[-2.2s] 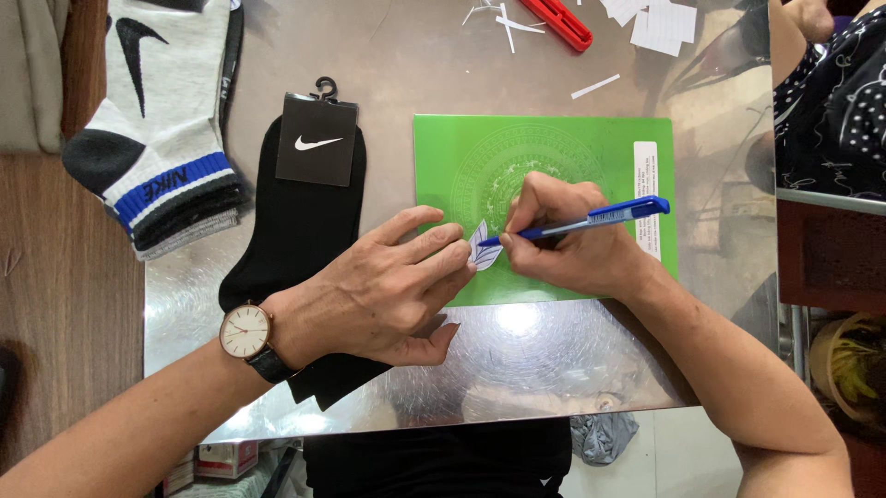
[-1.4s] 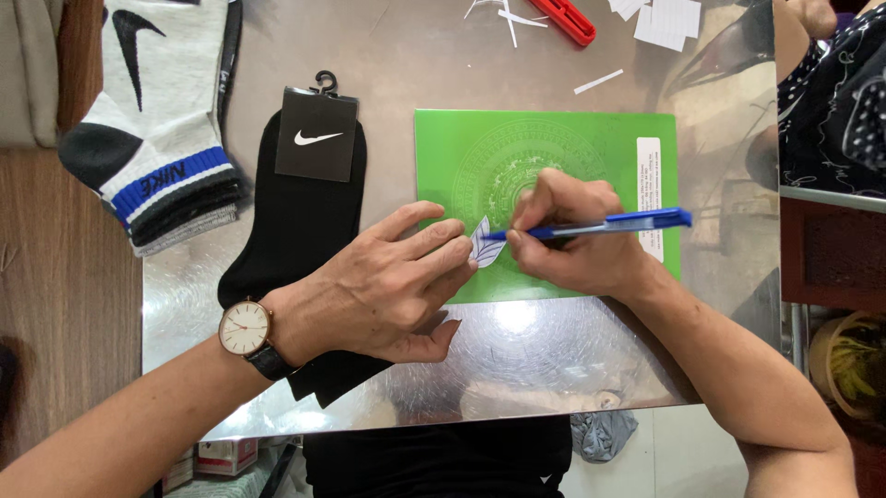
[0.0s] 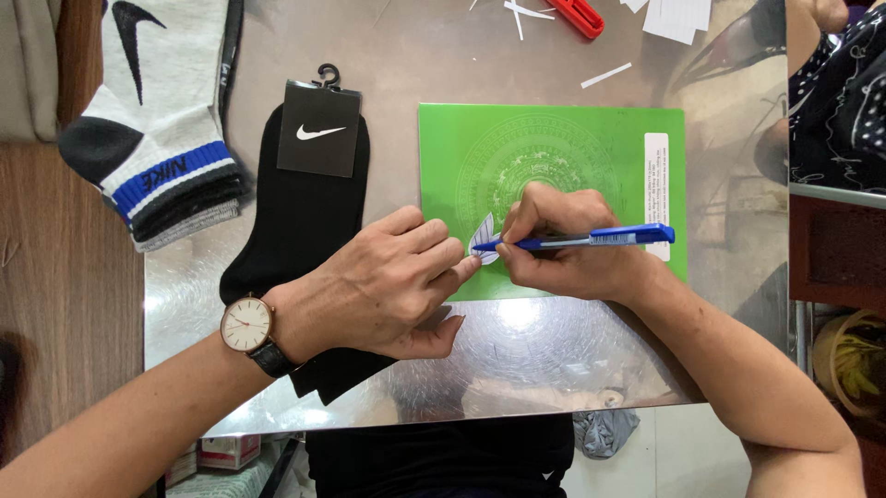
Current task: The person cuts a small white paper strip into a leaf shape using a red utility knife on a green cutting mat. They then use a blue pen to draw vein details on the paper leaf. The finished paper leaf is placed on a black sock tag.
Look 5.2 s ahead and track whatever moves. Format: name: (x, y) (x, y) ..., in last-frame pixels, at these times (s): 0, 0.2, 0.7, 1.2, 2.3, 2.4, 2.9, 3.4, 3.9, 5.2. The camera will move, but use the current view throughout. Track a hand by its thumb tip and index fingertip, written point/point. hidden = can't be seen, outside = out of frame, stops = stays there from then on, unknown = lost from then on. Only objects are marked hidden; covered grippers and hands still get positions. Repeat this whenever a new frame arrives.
blue ballpoint pen: (574, 241) (578, 234) (583, 232) (589, 221) (594, 217) (587, 225) (577, 224) (581, 221) (585, 219) (590, 225)
right hand: (502, 251)/(526, 239) (504, 239)/(525, 228) (510, 230)/(532, 219) (514, 216)/(540, 209) (518, 228)/(538, 221) (512, 232)/(534, 226) (505, 232)/(527, 221) (510, 219)/(532, 212) (512, 214)/(535, 207) (514, 238)/(543, 233)

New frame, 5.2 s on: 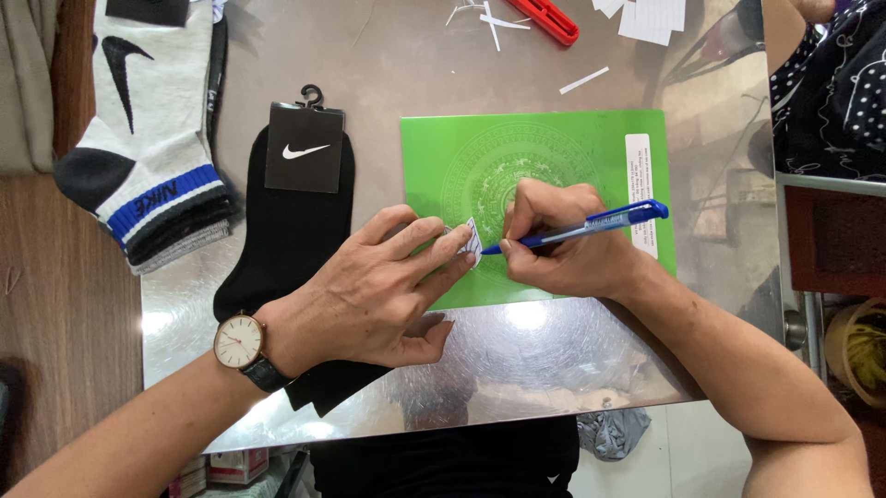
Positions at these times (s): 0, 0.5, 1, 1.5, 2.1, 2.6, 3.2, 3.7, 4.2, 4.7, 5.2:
blue ballpoint pen: (576, 230) (578, 232) (560, 237) (567, 235) (568, 235) (538, 223) (555, 174) (443, 157) (423, 161) (413, 129) (403, 115)
white paper leaf: (469, 243) (468, 244) (466, 245) (466, 246) (462, 247) (459, 263) (418, 248) (335, 215) (320, 212) (332, 201) (328, 195)
black Nike socks with tag: (293, 241) (293, 241) (293, 241) (293, 241) (293, 241) (293, 241) (304, 295) (321, 307) (312, 307) (306, 316) (297, 334)
left hand: (446, 326)/(464, 255) (439, 326)/(462, 253) (417, 311)/(447, 261) (421, 312)/(446, 261) (425, 316)/(446, 259) (425, 324)/(441, 268) (327, 203)/(283, 184) (319, 195)/(299, 190) (334, 203)/(307, 192) (337, 201)/(311, 187) (331, 208)/(305, 190)
right hand: (503, 246)/(531, 240) (506, 252)/(528, 244) (488, 259)/(512, 248) (495, 261)/(515, 248) (496, 255)/(518, 245) (488, 225)/(493, 200) (470, 168)/(490, 154) (383, 147)/(394, 133) (352, 139)/(372, 132) (360, 128)/(390, 109) (341, 113)/(382, 95)

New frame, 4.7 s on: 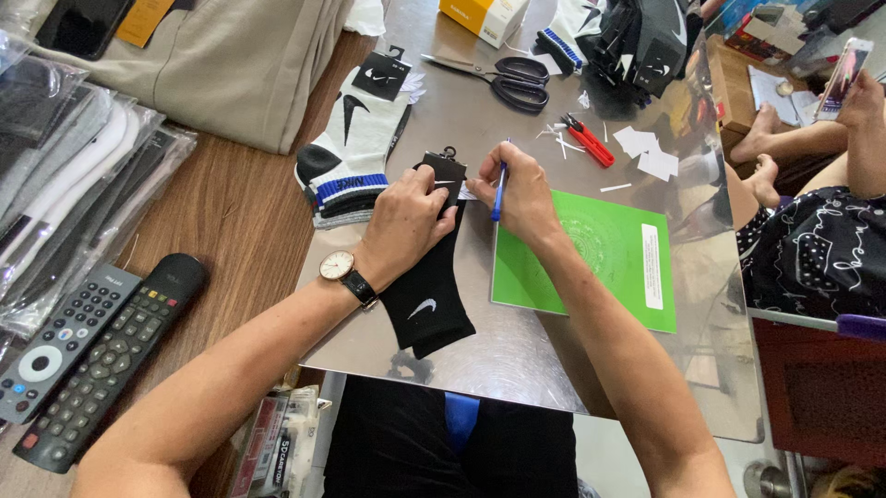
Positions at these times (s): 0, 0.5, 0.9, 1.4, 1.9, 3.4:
blue ballpoint pen: (500, 187) (497, 177) (506, 178) (575, 90) (540, 89) hidden
white paper leaf: (467, 191) (469, 183) (475, 197) (512, 138) (533, 68) (533, 68)
black Nike socks with tag: (428, 263) (428, 261) (430, 272) (441, 202) (475, 127) (475, 127)
left hand: (453, 212)/(440, 202) (451, 212)/(439, 200) (455, 225)/(442, 212) (413, 262)/(422, 249) (351, 215)/(331, 179) (431, 346)/(406, 227)
right hand: (470, 182)/(489, 175) (464, 171)/(488, 165) (463, 177)/(484, 163) (495, 97)/(530, 66) (518, 60)/(542, 61) unknown

